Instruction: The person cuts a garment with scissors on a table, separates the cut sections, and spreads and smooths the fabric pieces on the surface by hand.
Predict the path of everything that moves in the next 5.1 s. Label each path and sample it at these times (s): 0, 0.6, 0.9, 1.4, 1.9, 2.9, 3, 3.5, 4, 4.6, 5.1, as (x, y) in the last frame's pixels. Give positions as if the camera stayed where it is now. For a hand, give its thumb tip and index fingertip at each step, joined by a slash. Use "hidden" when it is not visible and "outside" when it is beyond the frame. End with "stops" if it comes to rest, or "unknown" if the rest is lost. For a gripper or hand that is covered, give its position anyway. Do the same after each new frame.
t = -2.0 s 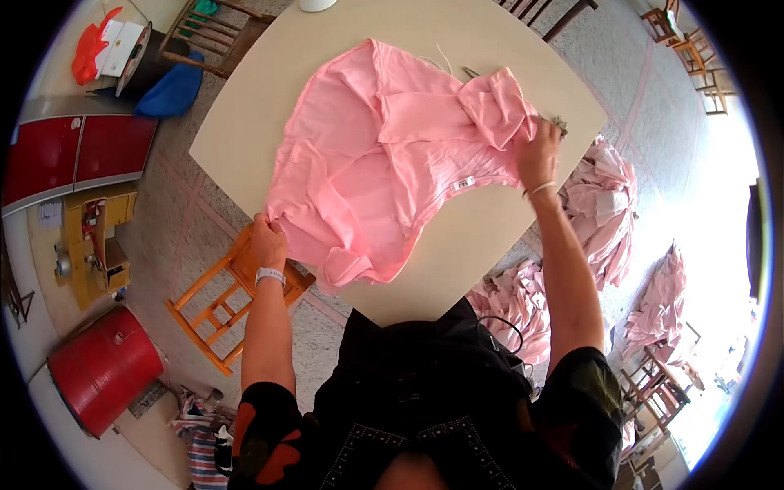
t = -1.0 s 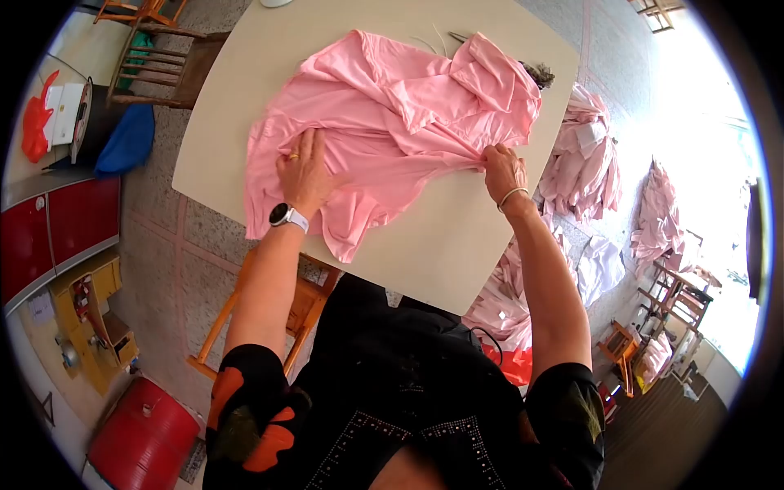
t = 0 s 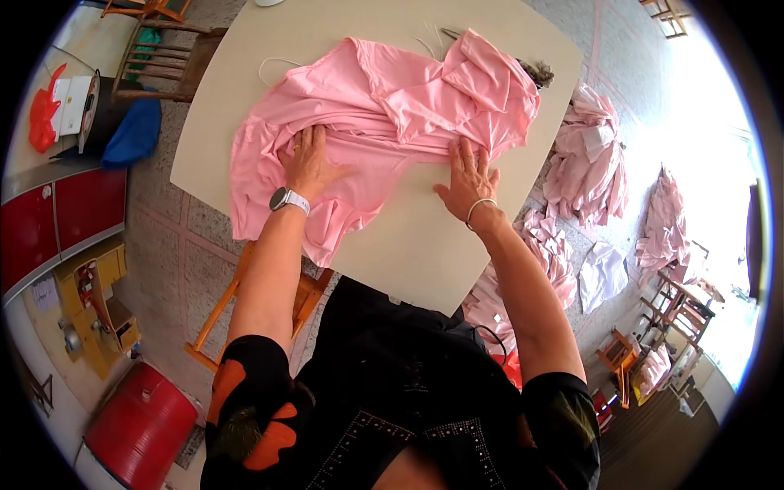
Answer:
pink garment: (374, 132) (370, 134) (374, 130) (380, 136) (387, 134) (368, 144) (371, 145) (373, 143) (369, 146) (366, 149) (361, 152)
large metal scissors: (526, 69) (526, 69) (526, 69) (526, 69) (526, 69) (562, 84) (576, 97) (566, 202) (476, 262) (450, 240) (453, 241)
left hand: (352, 168)/(320, 124) (389, 243)/(390, 219) (396, 185)/(378, 150) (396, 228)/(391, 204) (407, 234)/(407, 214) (401, 225)/(400, 215) (400, 225)/(400, 216) (400, 219)/(400, 215) (403, 224)/(404, 215) (406, 231)/(408, 218) (400, 241)/(403, 229)
right hand: (443, 187)/(454, 146) (424, 151)/(414, 128) (420, 189)/(407, 160) (538, 118)/(533, 108) (537, 88)/(531, 78) (574, 108)/(577, 107) (583, 120)/(588, 120) (566, 220)/(558, 216) (479, 299)/(487, 283) (454, 267)/(467, 267) (457, 273)/(469, 263)

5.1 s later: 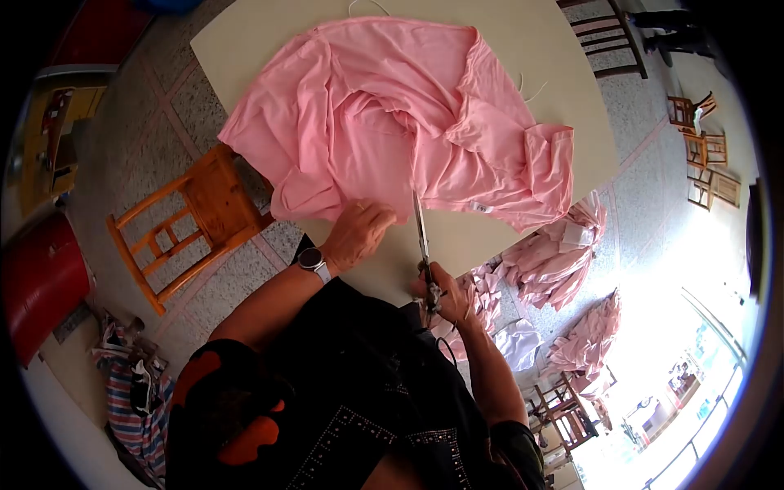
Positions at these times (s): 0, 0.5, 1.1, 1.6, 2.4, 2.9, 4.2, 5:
pink garment: (398, 126) (387, 126) (382, 122) (380, 121) (378, 119) (379, 118) (374, 115) (371, 114)
large metal scissors: (425, 254) (419, 234) (413, 215) (415, 214) (415, 209) (417, 209) (444, 207) (424, 214)
left hand: (382, 227)/(393, 218) (379, 229)/(389, 220) (378, 235)/(386, 225) (373, 233)/(385, 222) (374, 234)/(384, 224) (371, 235)/(382, 224) (330, 167)/(319, 133) (366, 190)/(368, 180)
right hand: (413, 284)/(426, 280) (410, 260)/(422, 266) (405, 243)/(418, 242) (410, 245)/(419, 251) (411, 238)/(423, 236) (413, 239)/(423, 246) (444, 237)/(451, 235) (441, 252)/(451, 241)

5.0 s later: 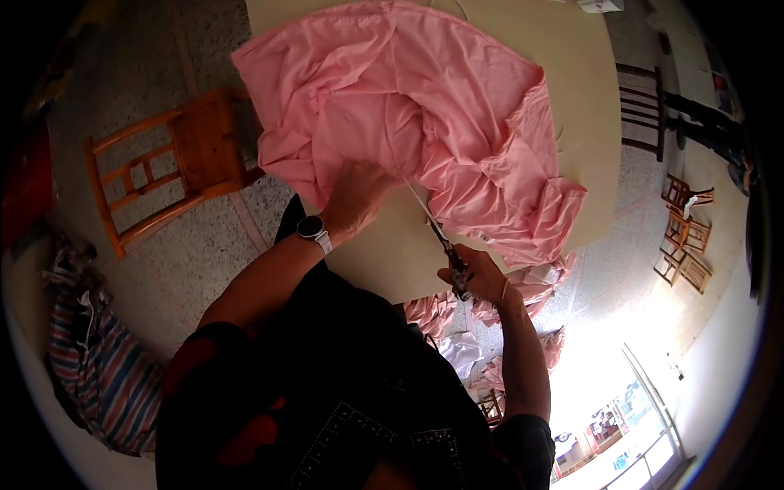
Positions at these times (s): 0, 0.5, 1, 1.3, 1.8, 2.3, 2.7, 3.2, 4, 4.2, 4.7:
large metal scissors: (441, 236) (433, 232) (423, 236) (413, 221) (399, 200) (394, 189) (393, 184) (381, 173) (390, 169) (387, 149) (380, 135)
left hand: (386, 192)/(394, 184) (383, 195)/(395, 188) (376, 207)/(387, 200) (372, 224)/(385, 217) (360, 238)/(373, 233) (355, 244)/(363, 240) (350, 238)/(357, 232) (329, 132)/(316, 85) (307, 148)/(313, 104) (305, 150)/(311, 107) (300, 132)/(299, 74)
right hand: (442, 274)/(453, 265) (433, 262)/(443, 261) (419, 257)/(428, 265) (404, 248)/(418, 254) (383, 233)/(399, 237) (378, 216)/(384, 220) (373, 211)/(381, 213) (356, 204)/(374, 208) (370, 197)/(386, 208) (367, 176)/(383, 184) (359, 158)/(370, 170)

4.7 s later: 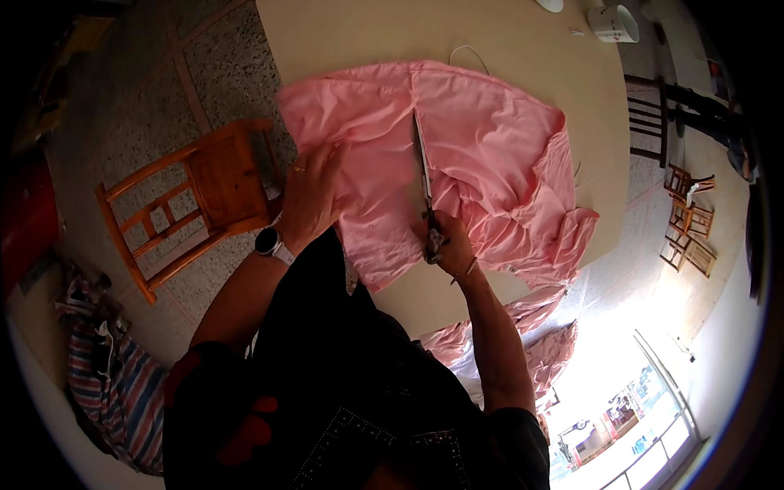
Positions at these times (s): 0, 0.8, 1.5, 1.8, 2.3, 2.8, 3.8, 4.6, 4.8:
pink garment: (451, 159) (454, 158) (477, 161) (501, 181) (501, 181) (501, 181) (545, 205) (530, 182) (516, 168)
small pink fabric piece: hidden hidden hidden (363, 163) (342, 102) (374, 80) stops
large metal scissors: (429, 198) (418, 158) (413, 129) (410, 147) (459, 304) (540, 254) (659, 254) (586, 279) (597, 258)
left hand: (351, 197)/(348, 142) (346, 172)/(332, 121) (345, 172)/(330, 119) (346, 163)/(339, 120) (338, 54)/(337, 28) (441, 203)/(427, 191) (456, 163)/(452, 162) (464, 111)/(473, 99) (485, 207)/(500, 193)
right hand: (412, 223)/(421, 231) (401, 190)/(407, 190) (405, 157)/(400, 155) (395, 175)/(404, 179) (437, 319)/(448, 326) (515, 272)/(527, 269) (662, 249)/(657, 251) (565, 280)/(565, 287) (575, 265)/(579, 269)

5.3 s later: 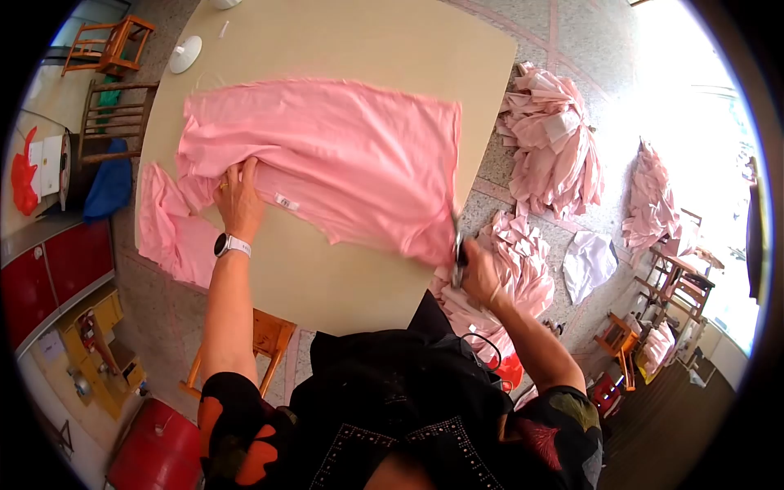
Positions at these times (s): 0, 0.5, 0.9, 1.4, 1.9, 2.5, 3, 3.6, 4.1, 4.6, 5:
pink garment: (337, 159) (330, 171) (346, 147) (325, 146) (334, 153) (331, 165) (347, 153) (357, 163) (351, 179) (351, 183) (349, 185)
large metal scissors: (457, 239) (436, 169) (467, 211) (424, 210) (463, 212) (412, 168) (465, 164) (447, 237) (452, 303) (447, 308) (441, 304)
left hand: (249, 189)/(251, 159) (301, 215)/(300, 182) (273, 141)/(290, 113) (308, 237)/(287, 227) (271, 213)/(277, 210) (306, 248)/(304, 244) (258, 250)/(252, 249) (252, 220)/(245, 221) (251, 229)/(234, 219) (371, 279)/(377, 286) (383, 279)/(386, 287)
right hand: (453, 263)/(460, 251) (447, 198)/(455, 192) (455, 236)/(464, 240) (436, 245)/(447, 240) (478, 248)/(482, 243) (434, 193)/(437, 190) (473, 195)/(478, 192) (474, 266)/(474, 259) (471, 323)/(477, 312) (454, 335)/(473, 324) (449, 329)/(467, 322)

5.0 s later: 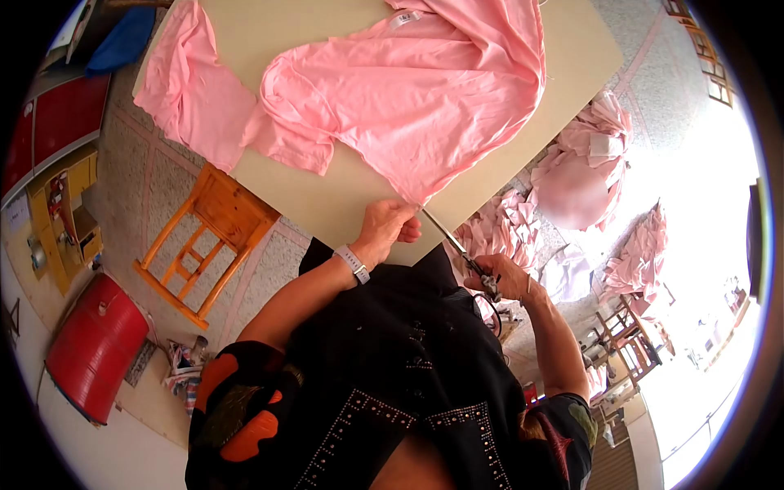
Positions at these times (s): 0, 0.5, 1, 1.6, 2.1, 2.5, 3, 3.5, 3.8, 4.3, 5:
pink garment: (423, 92) (419, 92) (417, 92) (416, 93) (418, 92) (416, 90) (412, 90) (410, 85) (408, 85) (408, 86) (394, 89)
large metal scissors: (466, 255) (455, 247) (455, 251) (451, 247) (431, 235) (419, 229) (406, 223) (403, 227) (388, 216) (375, 215) (354, 181)
left hand: (418, 205)/(416, 215) (418, 207)/(418, 217) (417, 211)/(418, 218) (415, 216)/(417, 222) (412, 225)/(412, 232) (406, 231)/(406, 237) (398, 234)/(396, 241) (386, 244)/(383, 250) (383, 255)/(376, 258) (378, 256)/(375, 257) (313, 170)/(314, 158)
right hand: (466, 284)/(484, 283) (454, 275)/(474, 272) (453, 278)/(472, 276) (451, 275)/(469, 275) (429, 260)/(446, 258) (418, 260)/(429, 254) (408, 256)/(418, 253) (402, 264)/(418, 261) (382, 249)/(399, 247) (365, 239)/(378, 246) (348, 219)/(369, 224)

